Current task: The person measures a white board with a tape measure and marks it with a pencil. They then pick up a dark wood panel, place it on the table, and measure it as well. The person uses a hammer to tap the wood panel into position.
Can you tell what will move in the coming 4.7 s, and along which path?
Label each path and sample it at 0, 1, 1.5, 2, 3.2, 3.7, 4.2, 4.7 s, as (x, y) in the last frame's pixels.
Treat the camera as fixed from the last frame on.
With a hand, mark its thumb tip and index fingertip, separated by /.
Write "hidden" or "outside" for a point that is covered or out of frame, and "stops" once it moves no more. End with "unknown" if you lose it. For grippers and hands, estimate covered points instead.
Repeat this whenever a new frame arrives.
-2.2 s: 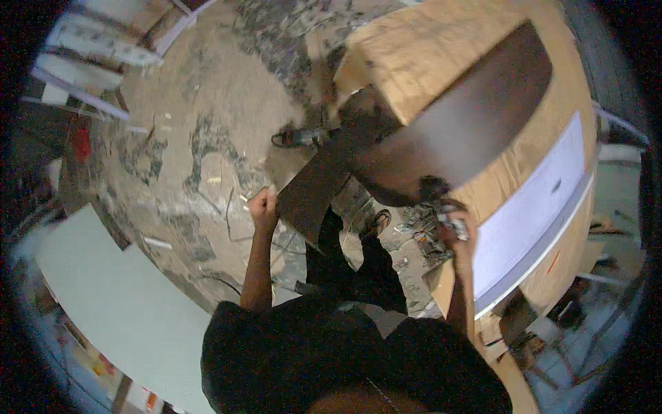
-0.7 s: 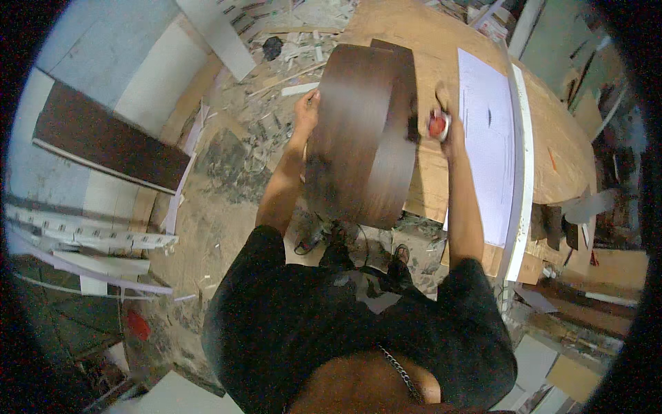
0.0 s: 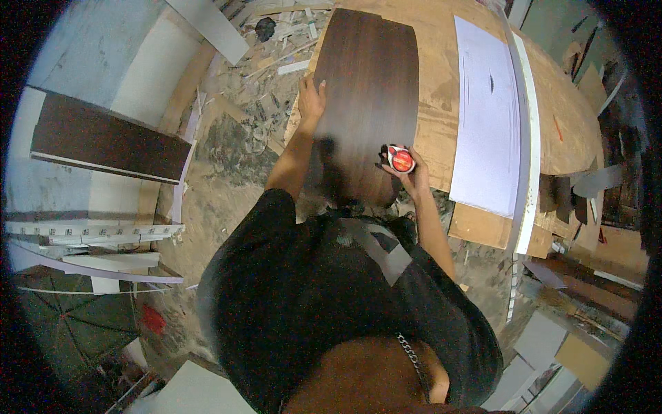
dark wood laminate panel: (357, 109) (328, 99) (323, 107) stops
red and white tape measure: (400, 159) (394, 141) (365, 167) (350, 172) (376, 138) (372, 142) (370, 145) (385, 155)
left hand: (327, 83)/(311, 72) (303, 86)/(286, 77) (349, 161)/(350, 154) (331, 154)/(320, 150) (288, 110)/(286, 108) (290, 110)/(290, 108) (291, 110)/(291, 109) (299, 110)/(298, 107)
right hand: (413, 148)/(399, 146) (409, 128)/(391, 128) (374, 151)/(359, 157) (345, 181)/(346, 169) (380, 149)/(370, 132) (376, 156)/(361, 137) (376, 154)/(364, 141) (388, 165)/(379, 142)

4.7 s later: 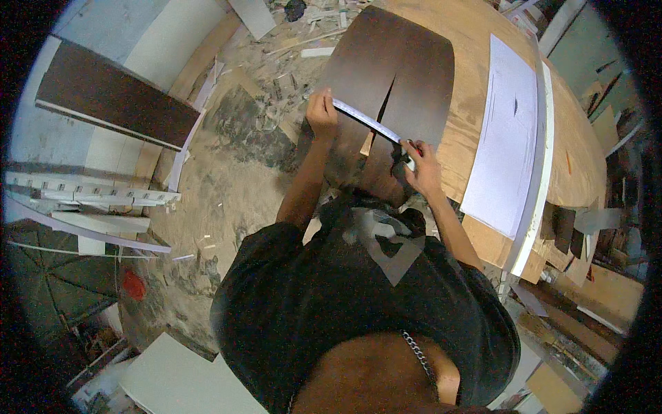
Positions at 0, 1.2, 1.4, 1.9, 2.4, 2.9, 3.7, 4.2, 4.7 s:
red and white tape measure: (409, 155) (451, 173) (449, 172) (449, 172) (451, 173) (395, 140) (401, 140) (400, 140) (392, 152)
left hand: (329, 94)/(328, 91) (377, 134)/(374, 128) (377, 134)/(374, 129) (377, 133)/(374, 128) (376, 132)/(373, 126) (307, 95)/(305, 90) (317, 96)/(318, 91) stops
right hand: (408, 166)/(405, 142) (450, 183)/(445, 164) (451, 181)/(445, 163) (448, 183)/(445, 163) (449, 186)/(447, 163) (393, 153)/(387, 128) (399, 152)/(394, 128) (400, 151)/(395, 129) (393, 162)/(391, 139)

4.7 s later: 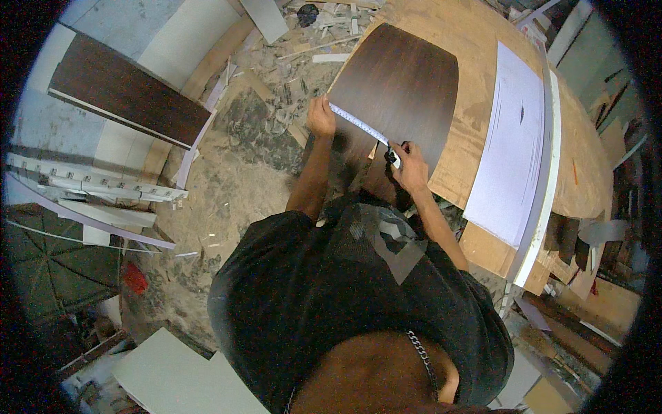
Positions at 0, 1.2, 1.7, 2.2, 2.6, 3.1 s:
red and white tape measure: (395, 156) (452, 197) (446, 191) (447, 188) (447, 189) (442, 191)
left hand: (325, 99)/(324, 97) (336, 98)/(323, 97) stops
right hand: (395, 166)/(394, 143) (449, 207)/(447, 183) (446, 201)/(443, 180) (447, 197)/(445, 177) (448, 200)/(445, 178) (433, 196)/(445, 177)

